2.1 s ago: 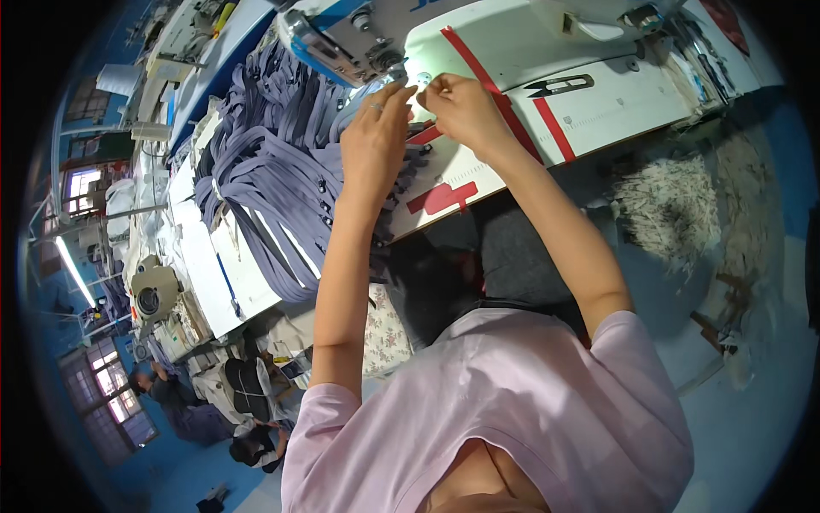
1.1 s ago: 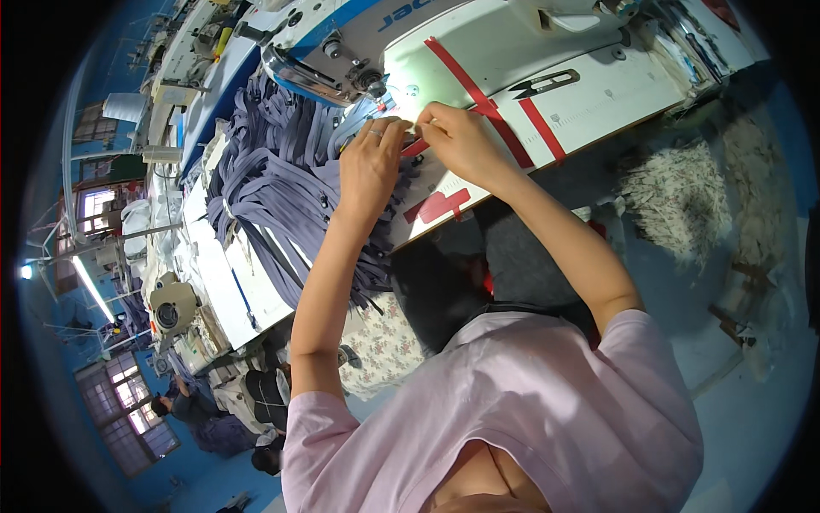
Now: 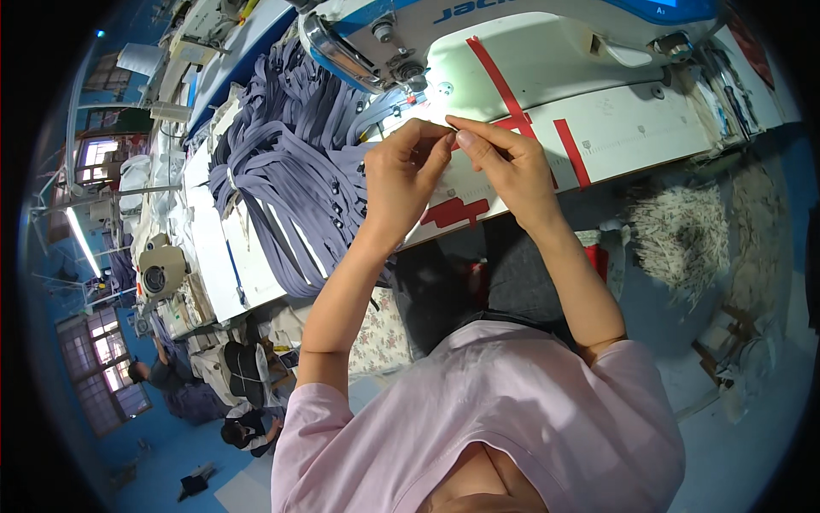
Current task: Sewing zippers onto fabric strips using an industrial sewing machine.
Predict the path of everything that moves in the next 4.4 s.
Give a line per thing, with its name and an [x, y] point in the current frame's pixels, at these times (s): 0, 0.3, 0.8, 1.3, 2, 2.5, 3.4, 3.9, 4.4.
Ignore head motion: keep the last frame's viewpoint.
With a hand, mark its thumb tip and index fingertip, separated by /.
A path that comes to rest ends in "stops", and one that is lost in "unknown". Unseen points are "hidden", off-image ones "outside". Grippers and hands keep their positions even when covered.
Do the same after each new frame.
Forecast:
black thread snips: [502, 150] [516, 144] hidden hidden [585, 115] [573, 108] stops
thin sewing thread: [454, 130] [458, 129] [452, 126] [456, 130] [397, 102] [407, 100] [417, 96] hidden hidden
left hand: [450, 137]/[446, 135] [450, 137]/[443, 132] [439, 133]/[440, 131] [447, 137]/[446, 136] [387, 104]/[383, 102] [400, 104]/[394, 104] [407, 103]/[397, 104] [414, 105]/[403, 99] [415, 107]/[402, 98]
right hand: [463, 138]/[453, 122] [479, 135]/[468, 121] [471, 134]/[475, 141] [465, 133]/[471, 143] [504, 98]/[501, 82] [454, 102]/[461, 87] [439, 98]/[441, 86] [451, 108]/[437, 96] [456, 106]/[458, 90]

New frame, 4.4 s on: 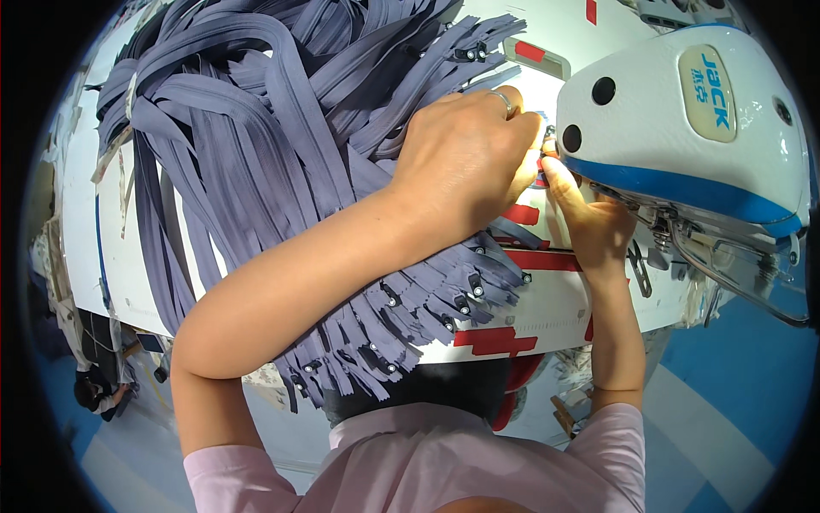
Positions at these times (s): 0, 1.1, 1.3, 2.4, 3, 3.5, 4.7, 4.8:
left hand: [520, 162]/[512, 137] [528, 163]/[518, 136] [517, 161]/[511, 135] [497, 167]/[491, 144] [487, 159]/[478, 142] [500, 154]/[493, 141] [484, 151]/[485, 127] [486, 149]/[489, 125]
right hand: [544, 183]/[556, 164] [550, 171]/[563, 161] [548, 176]/[561, 161] [543, 181]/[565, 166] [541, 186]/[559, 157] [533, 174]/[546, 154] [525, 174]/[540, 145] [517, 169]/[526, 142]

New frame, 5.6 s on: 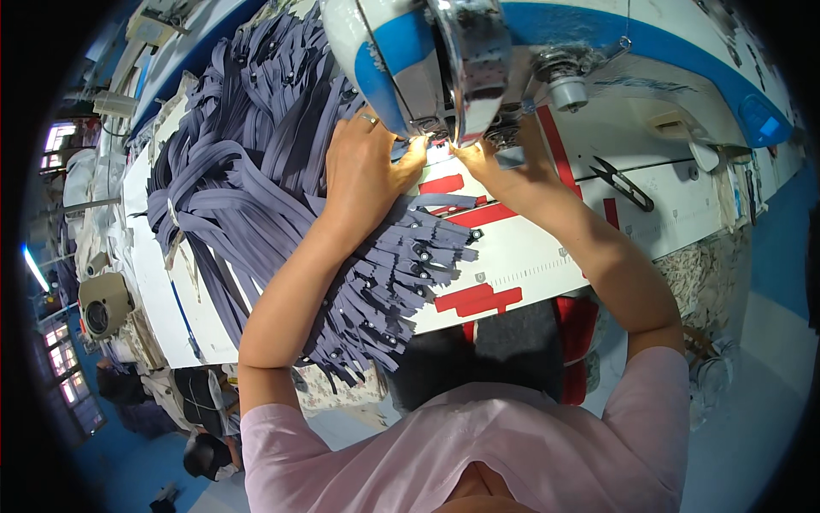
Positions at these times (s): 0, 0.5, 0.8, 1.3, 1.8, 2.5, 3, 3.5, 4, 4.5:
left hand: [416, 149]/[406, 131] [414, 148]/[402, 130] [415, 147]/[404, 128] [416, 145]/[405, 131] [417, 148]/[402, 135] [420, 153]/[408, 140] [426, 156]/[416, 149] [427, 157]/[419, 148] [417, 143]/[400, 138] [418, 144]/[403, 127]
right hand: [453, 156]/[451, 131] [463, 166]/[455, 139] [460, 159]/[457, 127] [497, 146]/[462, 123] [475, 143]/[465, 124] [473, 151]/[491, 145] [474, 157]/[477, 135] [464, 152]/[468, 145] [461, 144]/[463, 135] [458, 144]/[463, 130]

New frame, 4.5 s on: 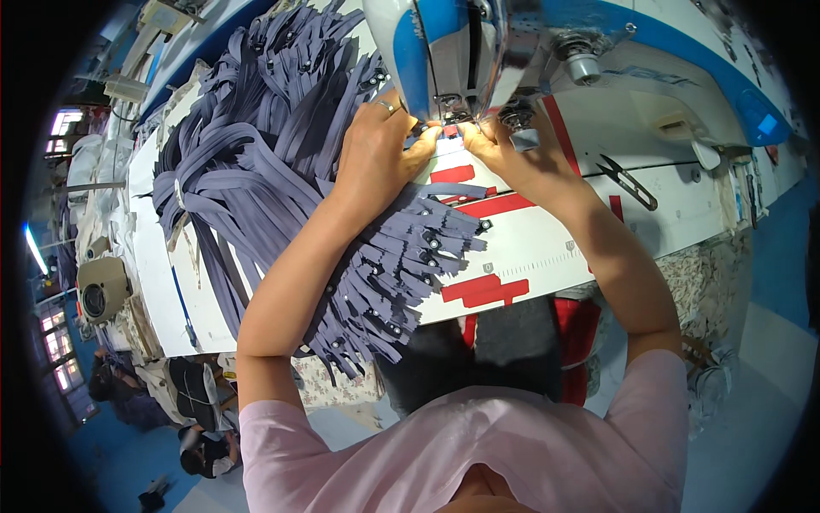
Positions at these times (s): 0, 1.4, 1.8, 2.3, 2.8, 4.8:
thin sewing thread: [450, 126] [381, 212] [399, 231] [447, 97] [477, 114] [477, 142]
left hand: [428, 137]/[415, 119] [319, 301]/[317, 283] [386, 278]/[383, 264] [406, 83]/[418, 58] [449, 115]/[448, 106] [462, 124]/[473, 133]
right hand: [468, 138]/[473, 126] [444, 187]/[398, 192] [426, 120]/[367, 142] [464, 156]/[412, 143] [432, 163]/[402, 159] [477, 149]/[477, 159]

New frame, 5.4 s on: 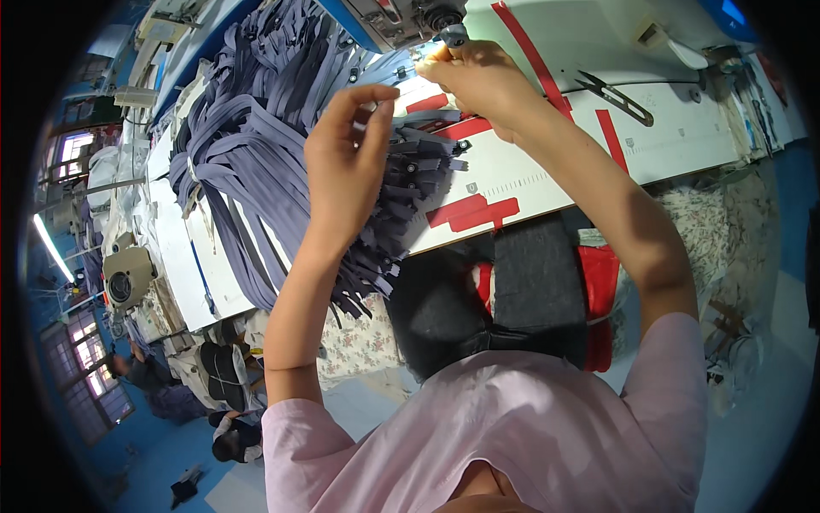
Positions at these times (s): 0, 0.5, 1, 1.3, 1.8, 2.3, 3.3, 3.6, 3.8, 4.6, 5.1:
black thread snips: [616, 99] [613, 89] [544, 117] [529, 99] [522, 109] [581, 86] [536, 96] [516, 109] [518, 115] [608, 79] [608, 79]
thin sewing thread: [406, 85] [474, 104] [479, 106] [470, 104] [465, 98] [476, 120] [475, 107] [475, 108] [474, 109] [412, 62] [420, 59]
left hand: [389, 105]/[394, 94] [469, 114]/[466, 105] [467, 115]/[459, 106] [456, 118]/[454, 102] [455, 108]/[454, 99] [462, 125]/[461, 118] [457, 122]/[448, 112] [458, 119]/[454, 112] [465, 122]/[458, 113] [399, 76]/[388, 67] [413, 80]/[399, 62]
right hand: [422, 71]/[432, 80] [601, 81]/[614, 71] [511, 108]/[499, 95] [478, 104]/[482, 110] [483, 102]/[482, 99] [553, 66]/[563, 63] [494, 97]/[491, 102] [492, 108]/[492, 102] [484, 115]/[488, 110] [502, 62]/[504, 46] [467, 75]/[462, 63]

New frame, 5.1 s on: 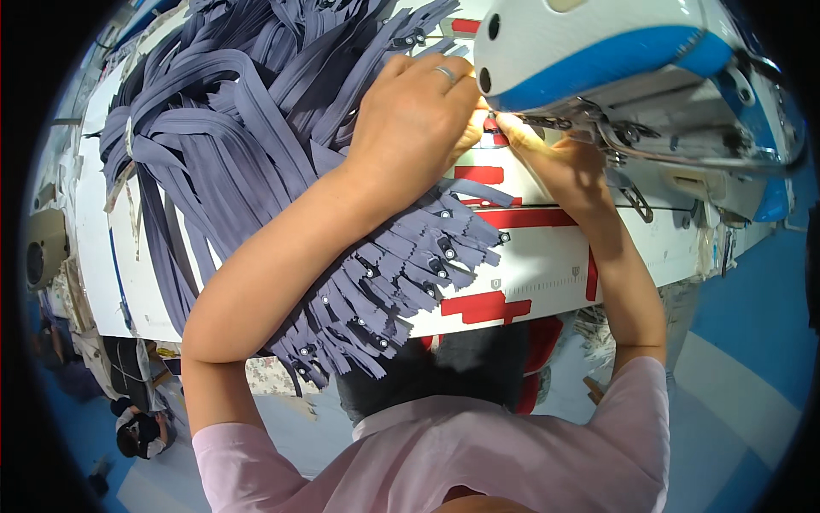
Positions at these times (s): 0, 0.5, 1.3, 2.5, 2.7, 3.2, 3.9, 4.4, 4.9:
thin sewing thread: [491, 110] hidden hidden [507, 116] [502, 123] [523, 135] hidden hidden hidden
left hand: [466, 127]/[467, 103] [461, 120]/[467, 103] [474, 128]/[470, 97] [475, 121]/[465, 102] [472, 112]/[455, 107] [451, 131]/[452, 105] [441, 136]/[429, 123] [438, 133]/[443, 110] [441, 135]/[442, 115]
right hand: [508, 137]/[505, 118] [505, 141]/[517, 129] [509, 140]/[532, 118] [518, 155]/[522, 137] [529, 150]/[519, 130] [557, 124]/[572, 130] [508, 156]/[509, 121] [500, 154]/[502, 124] [501, 160]/[503, 135]

